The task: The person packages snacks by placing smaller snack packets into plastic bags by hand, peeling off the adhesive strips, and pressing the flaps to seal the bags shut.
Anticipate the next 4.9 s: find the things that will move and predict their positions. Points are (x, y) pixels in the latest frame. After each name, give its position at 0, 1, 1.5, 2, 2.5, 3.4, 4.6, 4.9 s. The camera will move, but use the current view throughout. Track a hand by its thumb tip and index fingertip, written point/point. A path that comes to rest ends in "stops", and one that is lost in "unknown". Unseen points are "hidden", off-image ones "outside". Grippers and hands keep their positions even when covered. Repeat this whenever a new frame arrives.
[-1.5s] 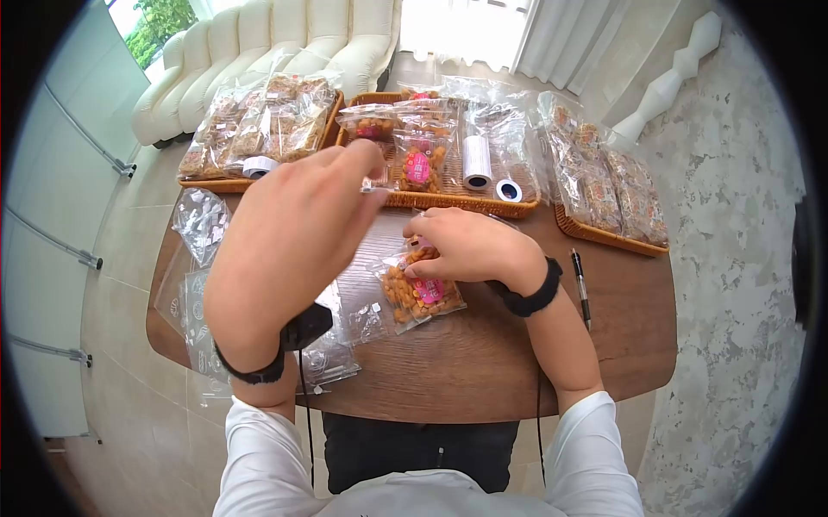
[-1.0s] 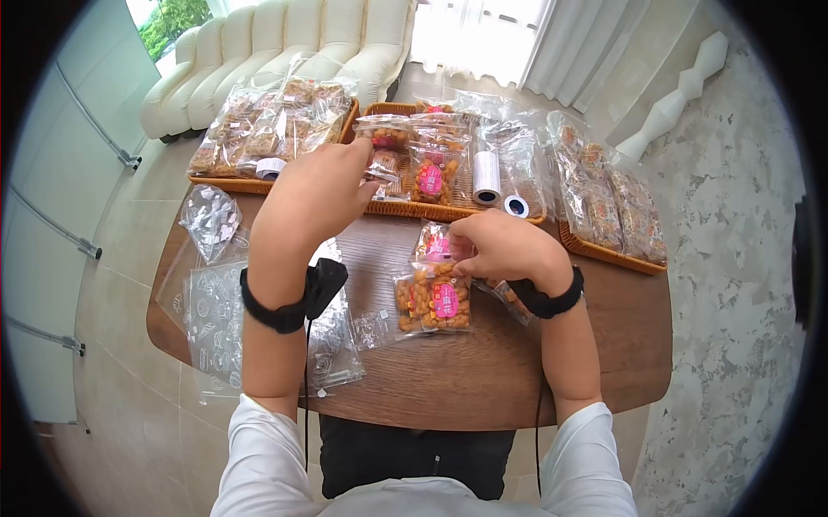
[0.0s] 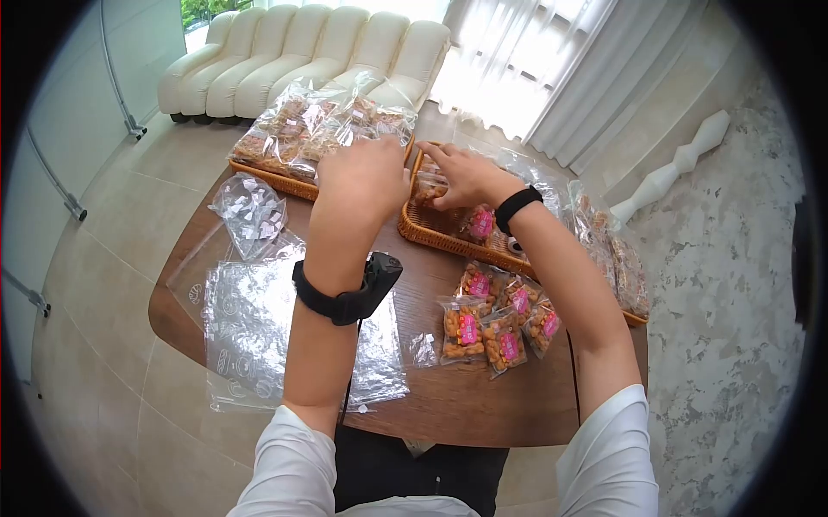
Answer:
bunch of pink-label snack packets: (432, 184) (613, 280) (621, 352) (615, 351) (607, 349) (610, 359) stops
bunch of pink-label snack packets: (481, 220) (481, 220) (481, 220) (481, 220) (481, 220) (483, 199) (586, 270) (579, 334)
left hand: (400, 173)/(378, 164) (435, 181)/(410, 157) (448, 196)/(425, 176) (454, 198)/(435, 177) (456, 199)/(433, 178) (425, 177)/(398, 159) (443, 188)/(417, 162) (450, 195)/(425, 172)
right hand: (436, 208)/(421, 142) (607, 311)/(618, 259) (627, 361)/(618, 328) (621, 355)/(632, 346) (606, 333)/(606, 311) (470, 196)/(481, 142) (598, 275)/(597, 225) (587, 340)/(579, 296)

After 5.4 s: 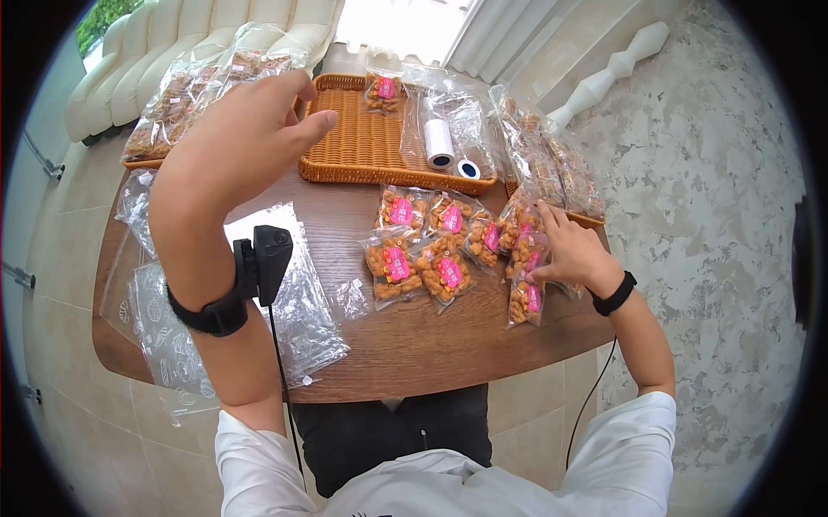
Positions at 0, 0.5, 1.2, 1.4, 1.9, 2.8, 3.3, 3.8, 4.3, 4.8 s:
snack packet with pink label: (383, 90) (383, 90) (374, 89) (376, 91) (589, 206) (587, 306) stops
left hand: (324, 114)/(298, 97) (320, 110)/(296, 89) (284, 105)/(263, 95) (297, 106)/(274, 94) (322, 114)/(300, 98) (544, 249)/(538, 205) (283, 349)/(272, 326) (282, 365)/(265, 335) (335, 339)/(323, 321) (338, 342)/(335, 325)
right hand: (532, 279)/(543, 200) (549, 273)/(556, 214) (388, 108)/(378, 62) (388, 104)/(387, 75) (598, 222)/(595, 197) (333, 406)/(318, 364) (340, 397)/(321, 360) (358, 393)/(349, 349) (353, 392)/(350, 336) (352, 388)/(355, 328)

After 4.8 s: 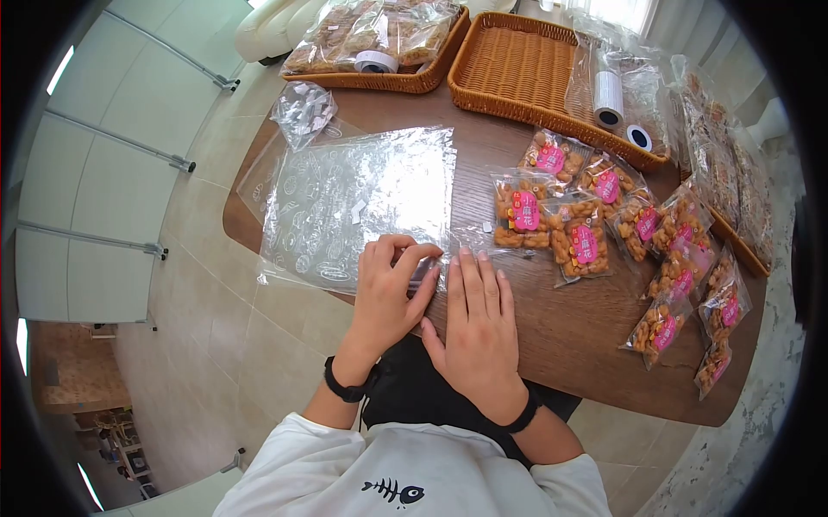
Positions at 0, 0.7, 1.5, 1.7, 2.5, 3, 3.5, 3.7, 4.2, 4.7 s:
clear printed plastic bag: (366, 209) (368, 210) (365, 216) (356, 224) (376, 238) (362, 241) (203, 205) (195, 187) (187, 193) (188, 159)
left hand: (433, 272)/(436, 253) (437, 270)/(422, 262) (424, 258)/(413, 257) (401, 262)/(389, 261) (394, 299)/(388, 296) (296, 286)/(287, 286) (113, 224)/(112, 225) (110, 247)/(106, 248) (79, 179)/(76, 188) (100, 159)/(99, 167)
right hand: (427, 324)/(454, 264) (450, 319)/(467, 271) (455, 320)/(467, 276) (448, 326)/(451, 269) (437, 339)/(425, 286) (436, 340)/(439, 286) (435, 338)/(436, 291) (435, 337)/(435, 294) (434, 334)/(437, 290) (435, 328)/(440, 282)

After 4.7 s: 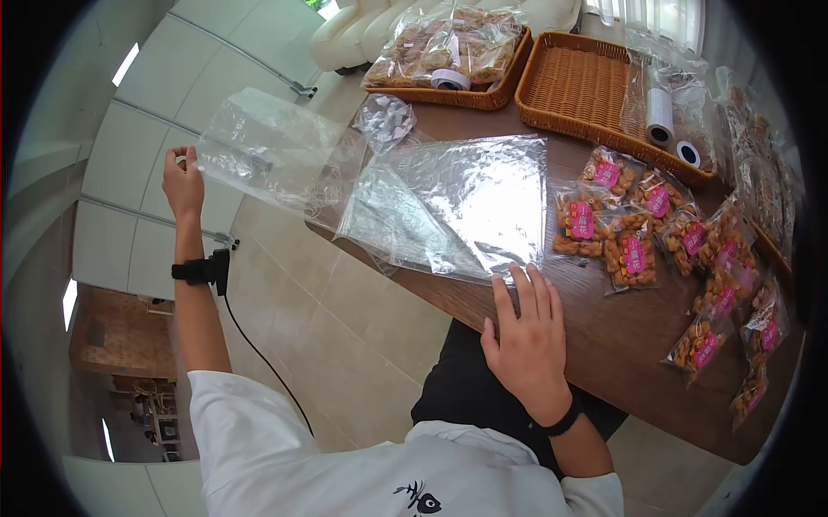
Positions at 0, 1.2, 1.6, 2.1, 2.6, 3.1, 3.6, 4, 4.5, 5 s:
clear printed plastic bag: (274, 155) (223, 157) (319, 131) (366, 145) (381, 158) (362, 163) (326, 182) (345, 192) stops
clear printed plastic bag: (450, 207) (450, 207) (450, 207) (454, 228) (454, 247) (380, 274) (472, 246) (496, 238) (490, 235) (547, 240)
stack of clear plastic bags: (450, 207) (450, 207) (450, 207) (450, 207) (450, 207) (450, 207) (450, 207) (450, 207) (456, 248) (455, 246)
left hand: (190, 145)/(188, 152) (186, 134)/(182, 140) (271, 123)/(265, 129) (317, 131)/(310, 136) (336, 135)/(328, 140) (326, 140)/(321, 146) (397, 199)/(394, 189) (420, 269)/(414, 233) (414, 253)/(412, 232) (409, 246)/(409, 225)
right hand: (492, 324)/(501, 280) (490, 323)/(501, 279) (499, 317)/(510, 276) (501, 314)/(510, 291) (495, 328)/(500, 318) (470, 296)/(476, 289) (665, 316)/(673, 309) (645, 306)/(649, 300) (656, 320)/(663, 315) (714, 337)/(719, 330)

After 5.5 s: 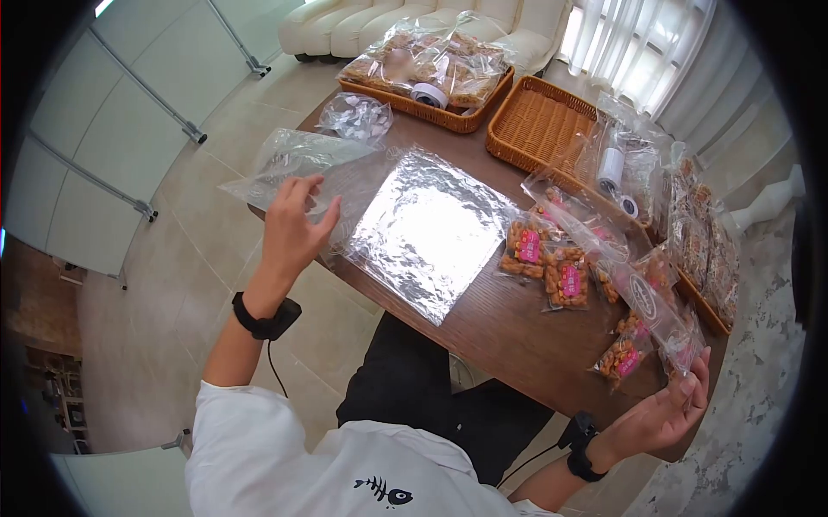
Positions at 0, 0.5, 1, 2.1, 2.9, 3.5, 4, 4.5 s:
clear printed plastic bag: (304, 174) (293, 126) (372, 143) (419, 224) (424, 229) hidden hidden (357, 219)
clear printed plastic bag: (618, 271) (608, 278) (610, 293) (606, 297) (597, 297) (598, 303) (588, 300) (587, 304)
stack of clear plastic bags: (427, 235) (427, 235) (427, 235) (427, 235) (426, 233) hidden hidden (357, 221)
left hand: (336, 203)/(323, 183) (251, 100)/(247, 89) (378, 223)/(394, 222) (404, 213)/(403, 166) (408, 217)/(398, 171) unknown
right hand: (694, 382)/(694, 369) (686, 386)/(687, 373) (688, 394)/(690, 379) (681, 400)/(687, 381) (671, 394)/(673, 384) stops

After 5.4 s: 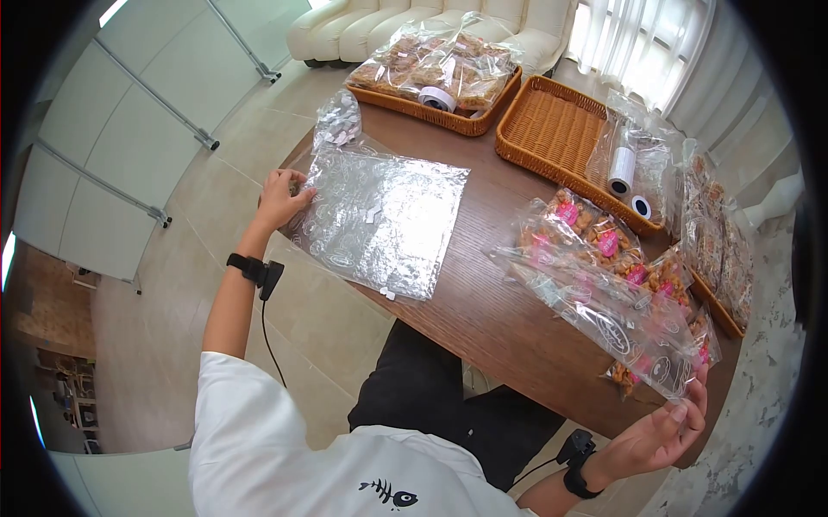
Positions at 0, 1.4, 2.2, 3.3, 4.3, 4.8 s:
clear printed plastic bag: (378, 222) (368, 209) (365, 196) stops
clear printed plastic bag: (595, 314) (593, 307) (523, 303) (452, 236) (459, 294) (386, 278)
stack of clear plastic bags: (378, 225) (368, 212) (364, 200) stops
left hand: (309, 190)/(298, 178) (338, 147)/(333, 123) (428, 190)/(461, 233) (406, 279)/(387, 244) (379, 279)/(373, 241) (332, 237)/(303, 158)
right hand: (683, 409)/(685, 400) (684, 409)/(683, 401) (570, 401)/(580, 393) (472, 356)/(489, 317) (546, 344)/(545, 341) (460, 384)/(453, 343)

